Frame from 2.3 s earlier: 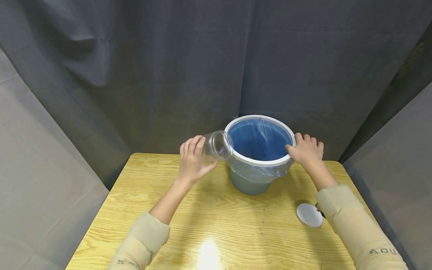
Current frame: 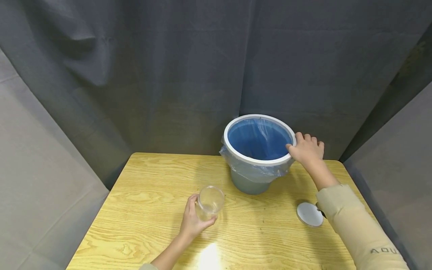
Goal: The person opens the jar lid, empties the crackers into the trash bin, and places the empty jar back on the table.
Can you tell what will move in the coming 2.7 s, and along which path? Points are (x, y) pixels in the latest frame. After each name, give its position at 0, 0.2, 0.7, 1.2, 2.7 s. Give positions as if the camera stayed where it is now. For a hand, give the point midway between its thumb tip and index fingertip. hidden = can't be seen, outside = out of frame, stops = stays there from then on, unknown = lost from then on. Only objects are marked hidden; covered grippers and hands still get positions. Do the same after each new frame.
clear plastic jar: (210, 204) (209, 206) (208, 210) (207, 212) (206, 213)
left hand: (215, 204) (215, 206) (214, 210) (214, 212) (212, 213)

